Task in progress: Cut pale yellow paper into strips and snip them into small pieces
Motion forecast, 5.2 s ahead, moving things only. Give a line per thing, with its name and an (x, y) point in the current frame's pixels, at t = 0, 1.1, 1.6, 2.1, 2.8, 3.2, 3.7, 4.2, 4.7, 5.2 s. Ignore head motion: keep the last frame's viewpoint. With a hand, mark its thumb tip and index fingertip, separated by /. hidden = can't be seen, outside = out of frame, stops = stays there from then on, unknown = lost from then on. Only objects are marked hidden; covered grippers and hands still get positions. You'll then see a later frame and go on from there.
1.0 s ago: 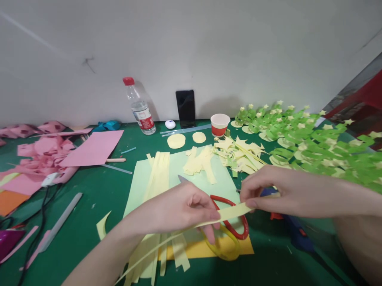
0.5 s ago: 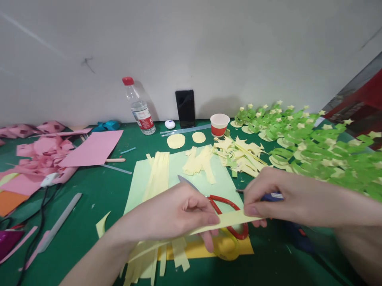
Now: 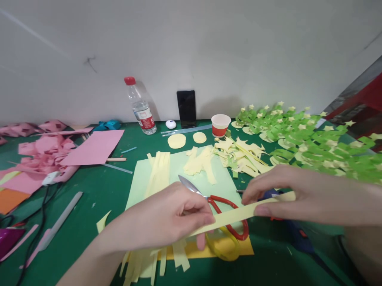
long pale yellow paper strip: (224, 218) (252, 220) (253, 200) (273, 207) (262, 204) (277, 207) (277, 207) (260, 189) (233, 199) (225, 188)
left hand: (216, 217)/(206, 255) (183, 215)/(178, 245) (222, 198)/(227, 203) (223, 205)/(226, 213) (213, 186)/(215, 187) (223, 203)/(224, 210) (214, 198)/(214, 209) (198, 171)/(199, 164) (222, 200)/(230, 208) (195, 183)/(205, 202)

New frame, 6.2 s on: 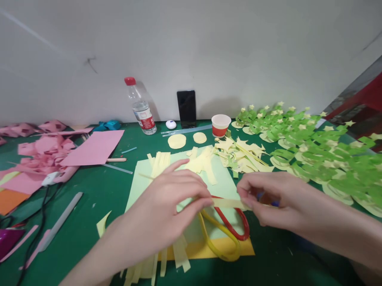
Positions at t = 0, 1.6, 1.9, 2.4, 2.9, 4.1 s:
long pale yellow paper strip: (214, 202) (223, 204) (222, 201) (213, 174) (182, 150) (226, 191)
left hand: (211, 199)/(207, 214) (219, 208)/(215, 220) (213, 199)/(208, 214) (171, 176)/(166, 186) (176, 155)/(176, 171) (225, 186)/(225, 208)
right hand: (246, 201)/(252, 214) (227, 198)/(227, 212) (243, 195)/(244, 208) (265, 178)/(263, 189) (250, 159)/(243, 158) (220, 203)/(220, 199)

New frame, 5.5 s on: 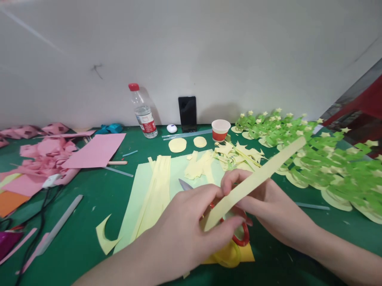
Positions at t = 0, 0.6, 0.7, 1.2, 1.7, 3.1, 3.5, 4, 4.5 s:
long pale yellow paper strip: (230, 202) (222, 196) (220, 198) (207, 198) (199, 211) (223, 185) (228, 208) (235, 207) (243, 176)
left hand: (236, 210)/(232, 225) (217, 196)/(206, 225) (211, 196)/(206, 216) (233, 221)/(239, 190) (223, 215)/(240, 200) (209, 190)/(205, 204) (224, 209)/(228, 222) (221, 207)/(229, 208) (175, 164)/(186, 169)
right hand: (222, 201)/(226, 199) (258, 155)/(276, 176) (259, 160)/(271, 181) (231, 194)/(244, 234) (249, 206)/(243, 262) (290, 156)/(281, 149) (235, 202)/(235, 218) (241, 201)/(248, 224) (279, 180)/(285, 196)

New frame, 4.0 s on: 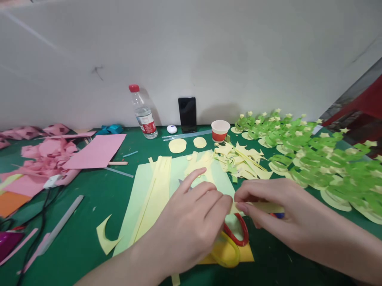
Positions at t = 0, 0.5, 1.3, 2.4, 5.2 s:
long pale yellow paper strip: (234, 207) (241, 176) (249, 205) (252, 193) (269, 191)
left hand: (220, 207)/(228, 208) (174, 165)/(185, 170) (226, 206)/(227, 212) (195, 181)/(197, 193) (197, 164)/(200, 162)
right hand: (239, 201)/(247, 224) (277, 180)/(282, 196) (245, 198)/(241, 218) (248, 189)/(252, 210) (244, 187)/(239, 199)

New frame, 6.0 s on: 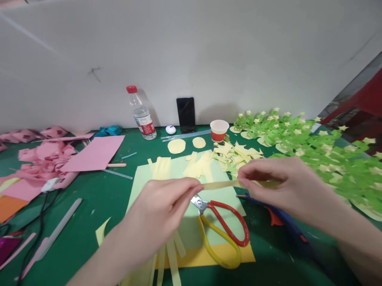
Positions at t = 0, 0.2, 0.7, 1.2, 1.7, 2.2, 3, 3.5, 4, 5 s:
long pale yellow paper strip: (230, 184) (216, 174) (208, 196) (187, 194) (181, 206) (180, 212) (185, 197) (202, 205) (228, 180) (215, 218)
left hand: (200, 186)/(201, 200) (171, 176)/(173, 191) (211, 199)/(201, 198) (199, 192)/(200, 201) (210, 200)/(211, 204) (215, 212)/(215, 221) (206, 193)/(200, 206) (215, 198)/(221, 207) (188, 172)/(192, 181) (205, 227)/(208, 248)
right hand: (244, 180)/(243, 193) (261, 172)/(263, 183) (242, 194)/(242, 212) (261, 173)/(260, 186) (240, 191)/(231, 204) (224, 202)/(222, 215) (259, 173)/(248, 157) (233, 197)/(237, 220) (253, 184)/(249, 196) (200, 204)/(200, 214)

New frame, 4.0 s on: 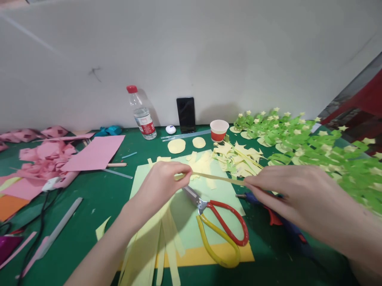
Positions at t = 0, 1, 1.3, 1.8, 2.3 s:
long pale yellow paper strip: (227, 180) (213, 217) (210, 232) (164, 217) (159, 214)
left hand: (187, 172)/(191, 181) (204, 227)/(207, 247) (228, 249)/(227, 267) (210, 246)/(199, 281) (194, 227)/(192, 228)
right hand: (252, 184)/(248, 196) (199, 203)/(199, 214) (193, 221)/(188, 211) (164, 184)/(149, 177) (222, 234)/(204, 214)

